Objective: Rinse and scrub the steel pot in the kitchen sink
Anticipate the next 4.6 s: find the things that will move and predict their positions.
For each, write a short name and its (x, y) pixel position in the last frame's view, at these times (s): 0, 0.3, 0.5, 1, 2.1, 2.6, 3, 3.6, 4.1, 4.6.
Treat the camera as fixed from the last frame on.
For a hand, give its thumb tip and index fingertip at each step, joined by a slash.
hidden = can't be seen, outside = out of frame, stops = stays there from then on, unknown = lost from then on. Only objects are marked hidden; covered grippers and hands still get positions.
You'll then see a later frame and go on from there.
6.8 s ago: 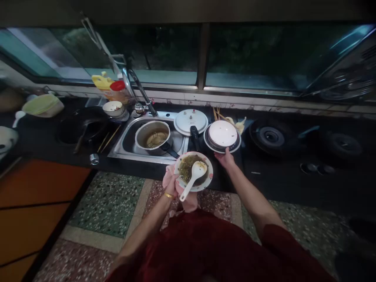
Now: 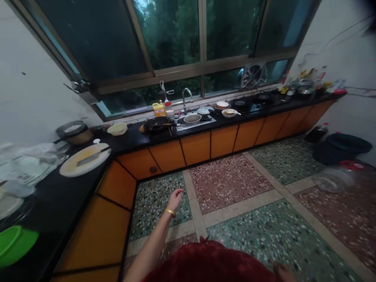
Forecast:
steel pot with black handle: (192, 118) (192, 118) (192, 118) (192, 118) (193, 120) (191, 118) (189, 117) (190, 109) (194, 107) (198, 103)
round wire steamer rack: hidden hidden hidden (193, 118) (193, 119) (176, 129) (176, 133) (177, 133) (182, 135) (181, 135)
left hand: (180, 192)/(182, 190) (177, 159)/(178, 158) (179, 138)/(180, 135) (180, 130)/(181, 131) (192, 117)/(190, 118) (180, 127)/(177, 128) (179, 128)/(176, 130) (180, 128)/(177, 129) (183, 130)/(181, 130) (179, 129)/(178, 130)

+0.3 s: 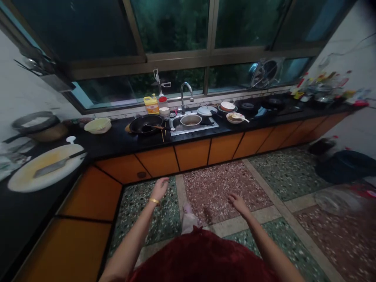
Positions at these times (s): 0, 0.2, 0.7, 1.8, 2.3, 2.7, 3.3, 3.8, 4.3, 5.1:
steel pot with black handle: (190, 121) (190, 121) (190, 121) (192, 122) (189, 120) (187, 119) (188, 109) (194, 107) (200, 103) (199, 108)
round wire steamer rack: hidden hidden (192, 120) (191, 121) (170, 133) (171, 136) (172, 137) (178, 139) (176, 139) (190, 128)
left hand: (167, 181)/(169, 178) (172, 149)/(174, 145) (175, 136)/(176, 136) (191, 119)/(189, 119) (176, 131)/(172, 132) (174, 131)/(170, 133) (176, 132)/(172, 133) (179, 135)/(177, 135) (174, 134)/(173, 134) (179, 116)/(180, 114)
right hand: (229, 197)/(226, 197) (217, 171)/(215, 172) unknown

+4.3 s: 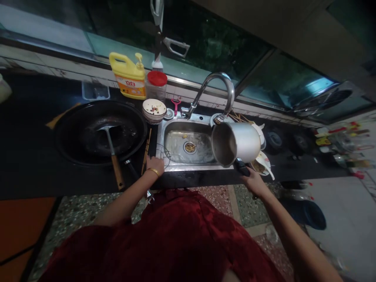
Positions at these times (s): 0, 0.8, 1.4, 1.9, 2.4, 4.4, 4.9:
steel pot with black handle: (234, 144) (231, 152) (221, 150) (218, 147) (215, 143) (204, 142) (205, 142)
round wire steamer rack: (163, 157) (189, 143) (189, 143) (189, 143) (189, 143) hidden hidden
left hand: (162, 167)/(161, 164) (181, 133)/(183, 125) (180, 126)/(180, 122) (133, 102)/(128, 100) unknown
right hand: (239, 177)/(239, 171) (231, 183)/(231, 185) (224, 183)/(222, 190) (223, 184)/(225, 193) (221, 176)/(223, 190) (209, 171)/(209, 170) (208, 172)/(209, 171)

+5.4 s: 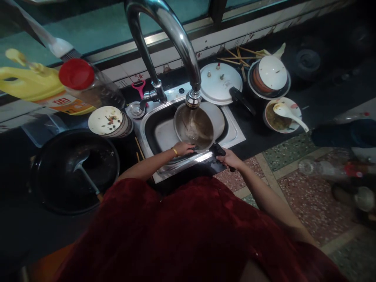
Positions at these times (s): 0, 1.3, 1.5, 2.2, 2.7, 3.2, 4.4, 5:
steel wool scrubber: (194, 148) (193, 142) (178, 124) (181, 130) (185, 110) (187, 129) (194, 107) (173, 122)
left hand: (193, 150)/(196, 146) (193, 144)/(192, 145) (178, 128)/(182, 127) (180, 134)/(183, 131) (183, 115)/(186, 115) (190, 131)/(191, 131) (194, 107)/(195, 100) (174, 123)/(171, 122)
right hand: (215, 158)/(218, 154) (214, 159)/(217, 156) (214, 159)/(216, 156) (213, 159)/(217, 158) (212, 160)/(216, 159) (215, 160)/(219, 159) (213, 160)/(217, 157) (221, 146)/(221, 141)

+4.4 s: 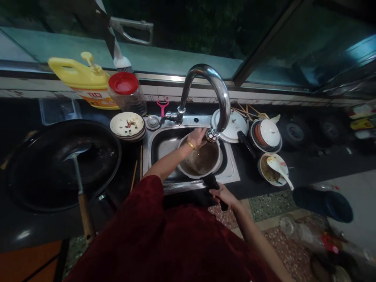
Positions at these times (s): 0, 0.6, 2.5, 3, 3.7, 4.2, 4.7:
steel pot with black handle: (200, 154) (199, 157) hidden (222, 157) (205, 155) (198, 153) (196, 161)
round wire steamer rack: hidden hidden (178, 160) (186, 153) (158, 164) outside hidden
steel wool scrubber: (203, 136) (180, 142) (169, 149) (181, 155) (147, 140) outside hidden
left hand: (203, 137)/(205, 131) (180, 144)/(178, 142) (170, 146)/(171, 148) (184, 155)/(183, 151) (154, 147)/(154, 140) outside unknown
right hand: (209, 191)/(212, 189) (219, 180)/(218, 175) unknown

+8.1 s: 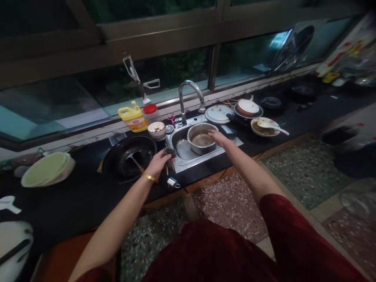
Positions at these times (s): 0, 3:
steel pot with black handle: (203, 138) (202, 124)
steel wool scrubber: (170, 154) (205, 148)
left hand: (174, 155)/(172, 153) (208, 146)/(208, 147)

